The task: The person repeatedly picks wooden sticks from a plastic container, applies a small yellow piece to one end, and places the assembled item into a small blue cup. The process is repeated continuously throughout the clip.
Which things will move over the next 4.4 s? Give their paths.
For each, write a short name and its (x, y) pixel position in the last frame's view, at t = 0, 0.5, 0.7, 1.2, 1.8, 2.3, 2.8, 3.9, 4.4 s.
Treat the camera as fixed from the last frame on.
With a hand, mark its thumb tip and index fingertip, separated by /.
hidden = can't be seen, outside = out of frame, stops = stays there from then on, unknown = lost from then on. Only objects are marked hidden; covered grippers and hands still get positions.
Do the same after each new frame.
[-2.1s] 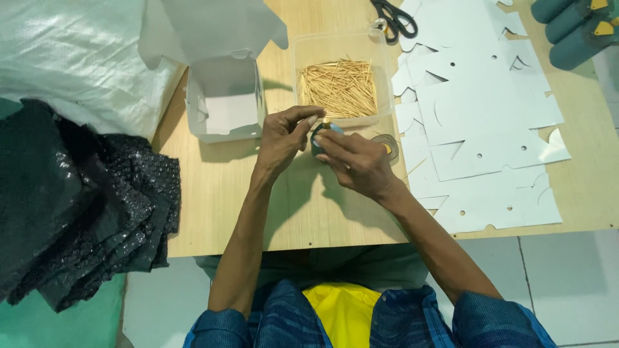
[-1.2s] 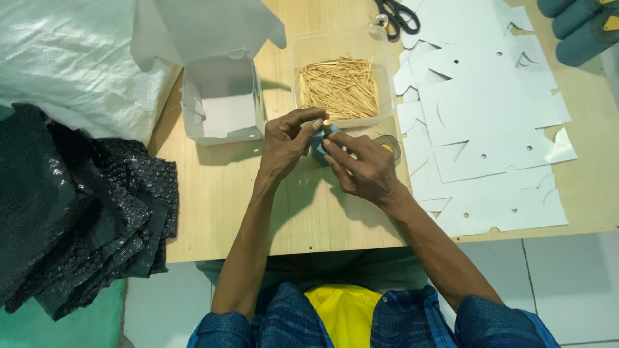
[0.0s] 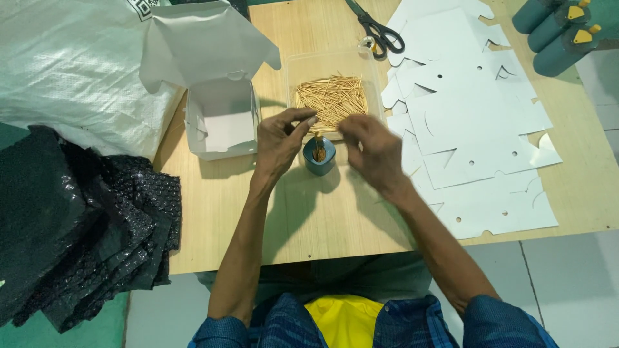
left hand: (313, 118)/(315, 112) (308, 108)/(316, 110) (310, 109)/(319, 108) (311, 91)/(312, 84) (332, 98)/(331, 91) (333, 98)/(330, 91) (333, 91)/(329, 85) stops
right hand: (345, 130)/(339, 128) (333, 120)/(333, 115) (329, 111)/(331, 110) (339, 95)/(334, 95) (342, 78)/(341, 80) (331, 82)/(334, 79) (335, 79)/(339, 75) (332, 83)/(338, 73) (333, 80)/(344, 68)

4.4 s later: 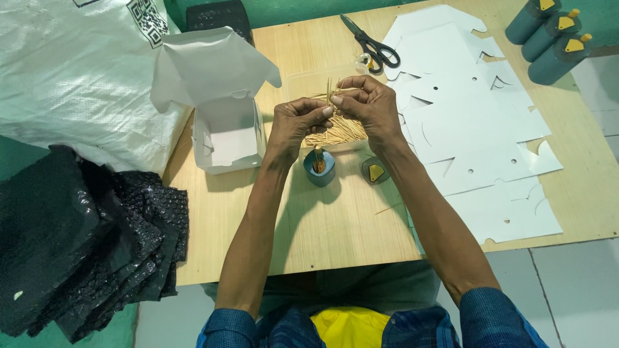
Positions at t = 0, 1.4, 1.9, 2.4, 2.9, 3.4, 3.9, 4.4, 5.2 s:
small bunch of wooden toothpicks: (329, 97) (318, 161) (317, 166) (317, 164) (318, 167) (320, 163) (323, 166) (323, 166) hidden
left hand: (332, 109)/(328, 106) (318, 154)/(317, 141) (318, 155)/(318, 140) (317, 156)/(318, 143) (315, 157)/(320, 146) (314, 155)/(320, 143) (306, 140)/(312, 129) (316, 115)/(328, 106) (342, 117)/(341, 112)
right hand: (331, 99)/(341, 86) (324, 162)/(319, 153) (327, 168)/(320, 165) (325, 171)/(312, 159) (324, 170)/(318, 165) (325, 164)/(319, 159) (333, 153)/(325, 148) (343, 120)/(343, 119) (336, 100)/(339, 98)

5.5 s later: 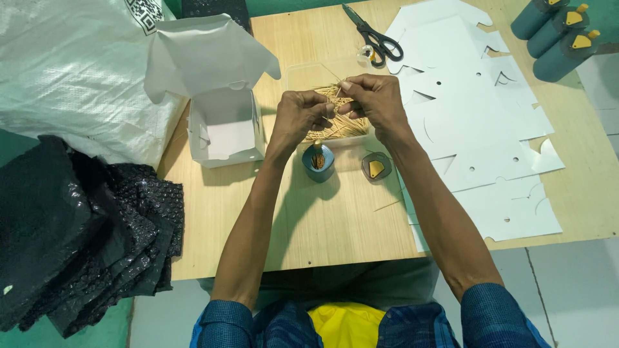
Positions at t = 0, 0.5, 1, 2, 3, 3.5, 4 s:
small bunch of wooden toothpicks: (338, 91) (327, 84) (322, 85) (326, 76) (316, 74) (329, 115) (318, 140)
left hand: (333, 106)/(333, 103) (330, 94)/(329, 91) (329, 98)/(325, 93) (330, 77)/(328, 73) (316, 76)/(316, 73) (327, 122)/(330, 116) (303, 127)/(308, 117)
right hand: (340, 83)/(339, 84) (334, 81)/(329, 82) (325, 87)/(322, 83) (332, 85)/(326, 83) (319, 94)/(314, 97) (329, 110)/(329, 103) (319, 128)/(317, 126)

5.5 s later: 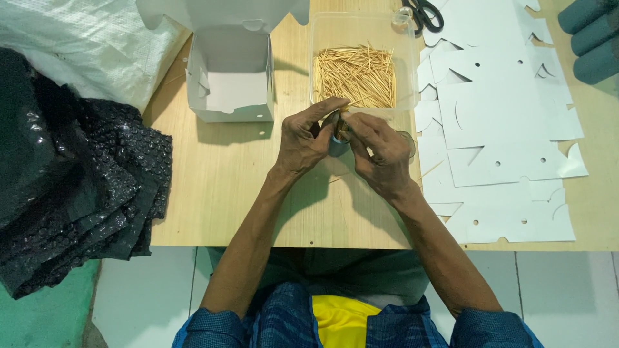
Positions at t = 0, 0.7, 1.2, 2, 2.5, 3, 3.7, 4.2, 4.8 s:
small bunch of wooden toothpicks: hidden hidden hidden hidden hidden (365, 65) (372, 60) (347, 39) (325, 29)
left hand: (357, 104)/(349, 96) (340, 116)/(349, 101) (341, 110)/(351, 85) (319, 73)/(331, 82) (343, 82)/(351, 86) (365, 80)/(360, 81) (372, 66)/(371, 66) (349, 47)/(349, 47) (331, 37)/(331, 37)
right hand: (348, 130)/(343, 114) (337, 151)/(338, 136) (347, 146)/(347, 130) (364, 84)/(363, 83) (381, 82)/(369, 63) (372, 62)/(372, 59) (374, 51)/(376, 54) (354, 86)/(343, 93) (361, 65)/(361, 59)

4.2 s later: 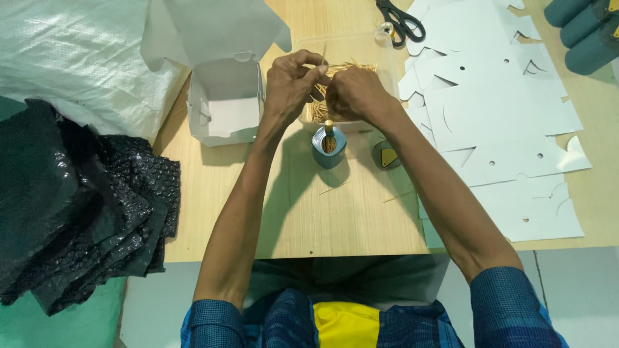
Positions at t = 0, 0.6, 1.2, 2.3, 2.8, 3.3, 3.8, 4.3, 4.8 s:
small bunch of wooden toothpicks: (323, 60) (299, 54) (334, 59) (321, 57) (326, 62) (330, 59) (337, 54) (344, 79) (337, 141)
left hand: (326, 67)/(326, 67) (305, 61)/(306, 60) (337, 60)/(333, 57) (330, 63)/(326, 55) (330, 72)/(328, 66) (336, 70)/(330, 67) (341, 66)/(339, 60) (341, 93)/(341, 82) (301, 83)/(309, 83)
right hand: (342, 101)/(332, 108) (343, 81)/(343, 75) (340, 78)/(337, 63) (351, 57)/(348, 51) (343, 87)/(341, 85) (350, 60)/(352, 54) (345, 54)/(343, 49) (350, 66)/(346, 65) (336, 136)/(333, 127)

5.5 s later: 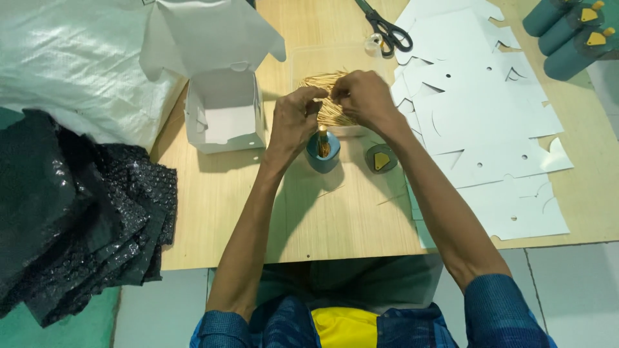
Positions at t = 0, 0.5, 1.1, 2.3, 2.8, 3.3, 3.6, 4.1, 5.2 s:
small bunch of wooden toothpicks: hidden hidden (338, 83) (339, 68) (332, 69) (331, 71) (337, 75) (337, 72) (327, 152)
left hand: (318, 103)/(328, 92) (302, 95)/(311, 82) (340, 95)/(341, 89) (318, 82)/(317, 79) (331, 77)/(327, 73) (331, 83)/(330, 77) (335, 90)/(335, 83) (337, 86)/(338, 79) (316, 111)/(321, 102)
right hand: (339, 96)/(333, 99) (315, 96)/(313, 98) (337, 66)/(339, 64) (344, 83)/(344, 76) (333, 88)/(330, 83) (336, 73)/(337, 64) (331, 80)/(333, 67) (344, 71)/(346, 67) (327, 145)/(317, 138)

